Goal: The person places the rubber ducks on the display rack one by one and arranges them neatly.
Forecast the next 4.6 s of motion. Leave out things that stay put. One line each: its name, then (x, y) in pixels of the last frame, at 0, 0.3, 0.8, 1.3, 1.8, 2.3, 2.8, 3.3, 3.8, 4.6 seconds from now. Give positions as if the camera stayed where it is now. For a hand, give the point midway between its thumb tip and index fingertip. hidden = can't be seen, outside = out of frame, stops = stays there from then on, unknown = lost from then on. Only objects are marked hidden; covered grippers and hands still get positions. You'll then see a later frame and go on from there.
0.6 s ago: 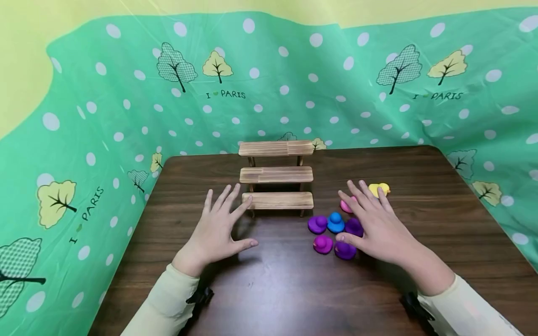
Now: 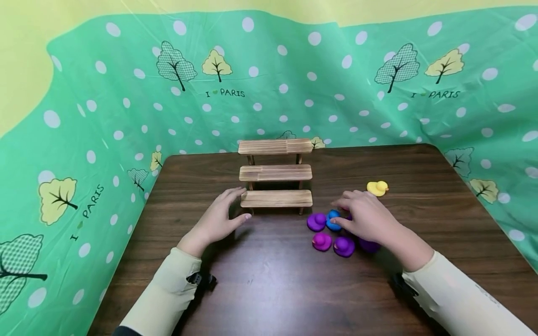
blue rubber duck: (334, 220) (333, 220) (336, 213) (332, 210) (331, 199) (303, 158) (268, 144) (251, 144) stops
right hand: (341, 216) (341, 218) (340, 216) (339, 213) (338, 202) (313, 159) (275, 143) (257, 144) (255, 142) (342, 149)

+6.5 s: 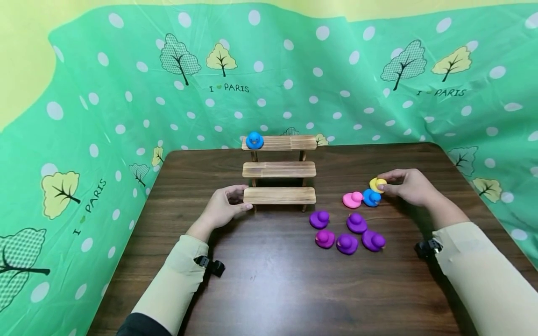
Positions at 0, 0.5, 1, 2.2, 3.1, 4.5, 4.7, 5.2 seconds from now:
yellow rubber duck: (377, 185) (367, 167) (334, 145) (279, 138) (274, 139) (282, 140) stops
right hand: (387, 182) (377, 165) (345, 140) (285, 133) (280, 135) (335, 133) (352, 148) (376, 184)

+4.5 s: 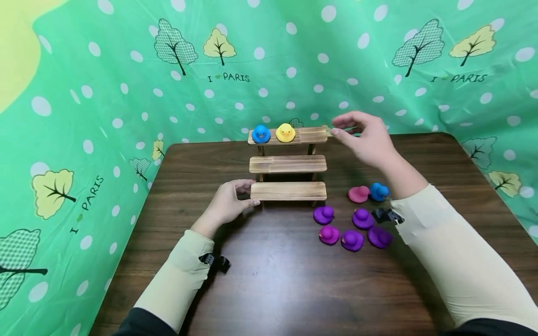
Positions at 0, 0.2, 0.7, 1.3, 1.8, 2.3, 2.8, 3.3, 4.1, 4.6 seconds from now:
blue rubber duck: (379, 191) (379, 191) (378, 192) (379, 192) (377, 190) (369, 167) (342, 135) (320, 130) (311, 131) (312, 131)
right hand: (342, 126) (360, 141) (385, 180) (388, 195) (386, 191) (379, 166) (352, 134) (326, 126) (318, 129) (325, 127)

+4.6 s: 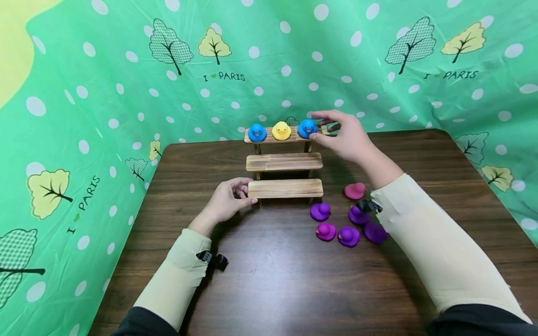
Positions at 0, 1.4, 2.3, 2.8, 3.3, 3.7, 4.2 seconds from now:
pink rubber duck: (355, 190) (353, 189) (351, 188) (335, 167) (296, 164) (272, 162) (262, 161)
right hand: (320, 124) (363, 191) (360, 186) (345, 164) (305, 160) (281, 159) (268, 159)

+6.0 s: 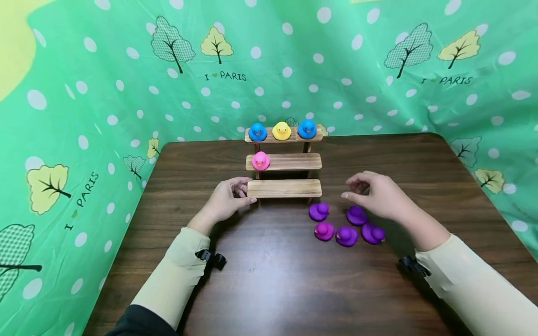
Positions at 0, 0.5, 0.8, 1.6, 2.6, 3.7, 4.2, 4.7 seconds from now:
purple rubber duck: (356, 216) (359, 215) (351, 203) (350, 203) (322, 169) (285, 160) stops
right hand: (353, 191) (361, 213) (361, 207) (360, 205) (331, 170) (291, 159) (293, 160) (319, 168)

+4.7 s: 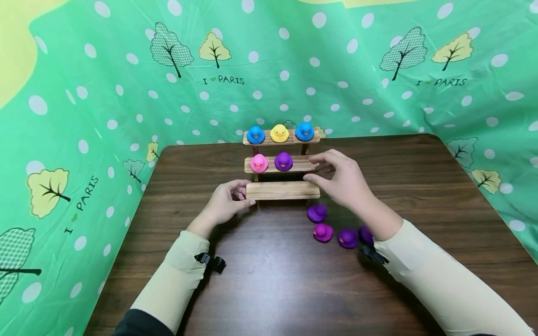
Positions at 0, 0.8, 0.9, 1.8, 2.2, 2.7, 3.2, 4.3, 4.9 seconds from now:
purple rubber duck: (348, 238) (348, 238) (348, 238) (346, 231) (347, 219) (334, 186) (316, 167) (308, 160) (308, 160)
right hand: (316, 170) (353, 222) (353, 228) (351, 234) (355, 220) (342, 186) (325, 166) (315, 160) (344, 173)

